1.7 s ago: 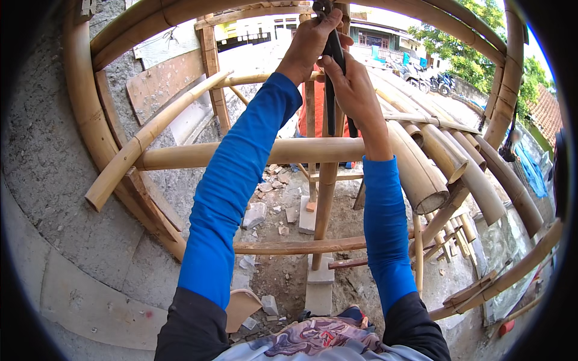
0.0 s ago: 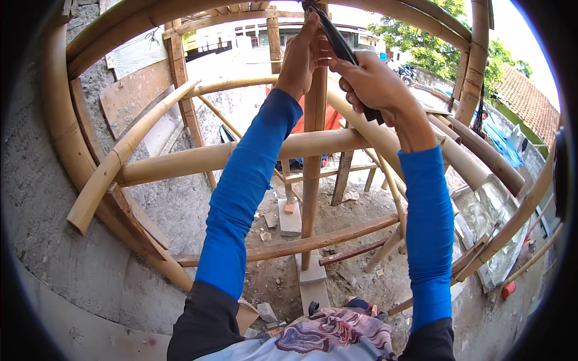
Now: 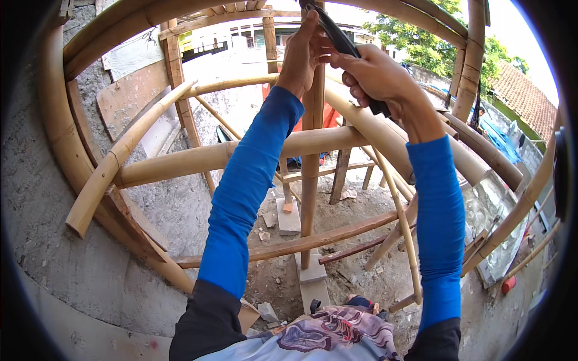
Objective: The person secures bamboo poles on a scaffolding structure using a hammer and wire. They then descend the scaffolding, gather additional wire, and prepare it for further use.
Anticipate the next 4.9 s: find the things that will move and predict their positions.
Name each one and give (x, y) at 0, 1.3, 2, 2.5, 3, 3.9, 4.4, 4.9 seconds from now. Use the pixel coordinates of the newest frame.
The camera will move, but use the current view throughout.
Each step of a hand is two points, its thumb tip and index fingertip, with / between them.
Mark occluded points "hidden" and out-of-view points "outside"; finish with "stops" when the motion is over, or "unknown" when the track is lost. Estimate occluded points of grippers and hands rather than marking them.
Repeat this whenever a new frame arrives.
black-handled pincers: (344, 47) (330, 46) (331, 47) (376, 6) (372, 25) (316, 51) (311, 53) (307, 50)
left hand: (310, 14)/(331, 29) (336, 9)/(336, 20) (334, 1)/(336, 22) outside outside (332, 14)/(331, 29) (331, 20)/(322, 38) (340, 23)/(318, 41)
right hand: (329, 55)/(343, 73) (330, 74)/(343, 76) (323, 69)/(325, 81) (383, 12)/(387, 35) (370, 40)/(376, 59) (306, 83)/(308, 91) (303, 76)/(303, 93) (305, 74)/(296, 94)

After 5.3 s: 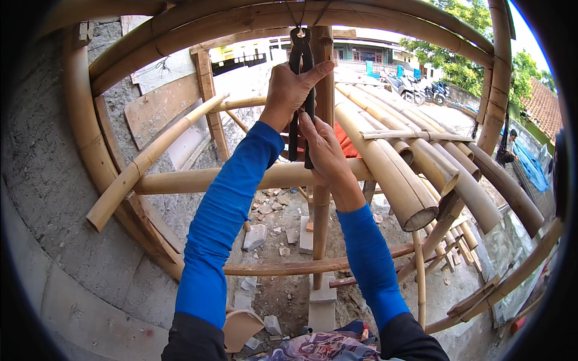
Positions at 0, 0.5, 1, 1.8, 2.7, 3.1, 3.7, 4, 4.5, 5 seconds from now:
black-handled pincers: (302, 90) (303, 162) (318, 247) (338, 299) (366, 287) (353, 282) (362, 266) (365, 261) (370, 274) (375, 264)
left hand: (333, 67)/(312, 82) (288, 56)/(298, 76) (303, 27)/(308, 35) outside outside (315, 1)/outside outside outside outside outside
right hand: (302, 113)/(289, 121) (308, 200)/(297, 187) (323, 276)/(315, 265) (362, 320)/(344, 320) (387, 308)/(367, 306) (373, 310)/(354, 305) (382, 296)/(361, 291) (383, 290)/(365, 284) (391, 293)/(383, 295) (390, 291)/(380, 287)

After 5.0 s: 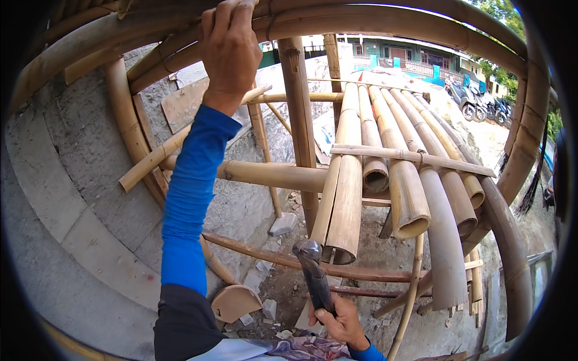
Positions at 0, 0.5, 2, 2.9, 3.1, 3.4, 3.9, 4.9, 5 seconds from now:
black-handled pincers: (315, 280) (310, 286) (313, 286) (311, 279) (289, 277) (303, 277) (267, 275) (267, 87) (270, 84)
left hand: (250, 13)/(255, 3) (259, 16)/(266, 4) (256, 13)/(249, 1) (247, 5)/outside (244, 4)/(244, 8) (239, 12)/(242, 11) (265, 2)/(272, 9) (266, 78)/(280, 79) (268, 75)/(282, 79)
right hand: (315, 311)/(312, 303) (312, 315)/(308, 305) (318, 310)/(320, 308) (311, 311)/(311, 294) (313, 309)/(312, 290) (319, 311)/(320, 292) (272, 305)/(274, 291) (248, 109)/(260, 109) (254, 108)/(268, 106)

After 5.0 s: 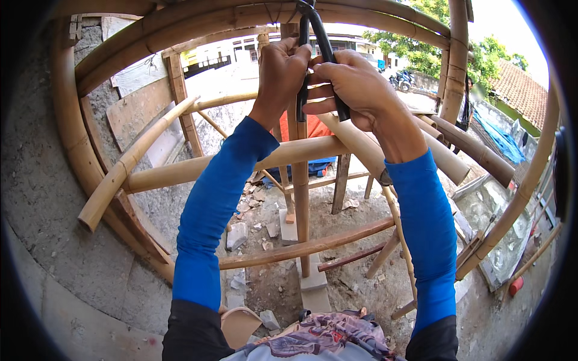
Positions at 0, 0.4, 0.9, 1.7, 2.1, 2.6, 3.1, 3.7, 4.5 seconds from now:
black-handled pincers: (316, 52) (315, 42) (310, 40) (305, 48) (326, 41) (339, 46) (341, 49) (330, 48) (333, 47)
left hand: (308, 46)/(314, 52) (304, 40)/(308, 52) (300, 35)/(305, 44) (298, 29)/(306, 39) (322, 8)/(322, 21) (322, 3)/(329, 16) (322, 3)/(338, 18) (335, 12)/(330, 27) (324, 12)/(336, 29)
right hand: (316, 68)/(315, 70) (321, 51)/(321, 54) (312, 49)/(310, 54) (299, 49)/(292, 52) (334, 69)/(346, 67) (340, 72)/(339, 75) (342, 74)/(349, 73) (334, 84)/(341, 82) (351, 84)/(353, 80)

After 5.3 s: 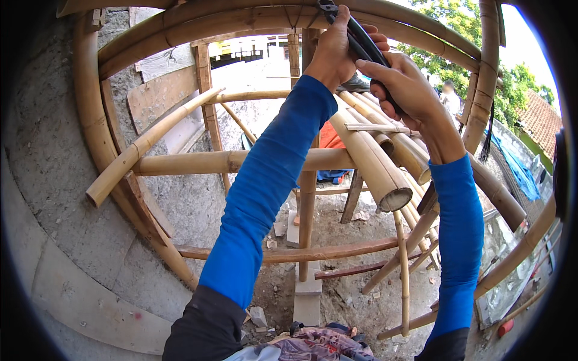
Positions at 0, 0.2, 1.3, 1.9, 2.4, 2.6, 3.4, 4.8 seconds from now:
black-handled pincers: (366, 49) (360, 49) (418, 164) (432, 184) (426, 195) (421, 197) (373, 220) (385, 330)
left hand: (340, 9)/(370, 29) (336, 9)/(356, 22) (317, 10)/(317, 6) (333, 3)/outside outside outside (350, 21)/outside (385, 343)/(381, 342)
right hand: (361, 64)/(370, 80) (356, 59)/(357, 71) (411, 224)/(403, 214) (415, 239)/(411, 230) (405, 251)/(400, 237) (402, 255)/(396, 242) (372, 267)/(366, 257) (378, 349)/(380, 344)

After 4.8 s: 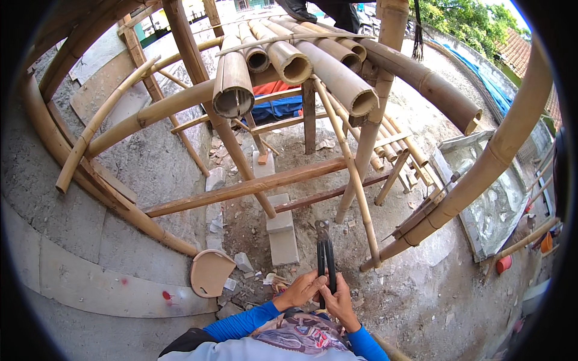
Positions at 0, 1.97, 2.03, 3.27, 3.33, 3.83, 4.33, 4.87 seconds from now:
black-handled pincers: (326, 262) (362, 321) (363, 323) (371, 347) (369, 348) (395, 333) (419, 315) (442, 295)
left hand: (325, 277)/(327, 277) (249, 94)/(248, 82) (247, 90)/(246, 75) (202, 68)/(199, 62) (204, 73)/(202, 64) (219, 81)/(213, 73) (205, 94)/(197, 84) (170, 127)/(159, 122)
right hand: (321, 284)/(324, 279) (352, 325)/(360, 330) (352, 329)/(361, 334) (363, 352)/(365, 357) (362, 355)/(365, 360) (380, 311)/(383, 316) (401, 283)/(403, 288) (437, 301)/(437, 307)

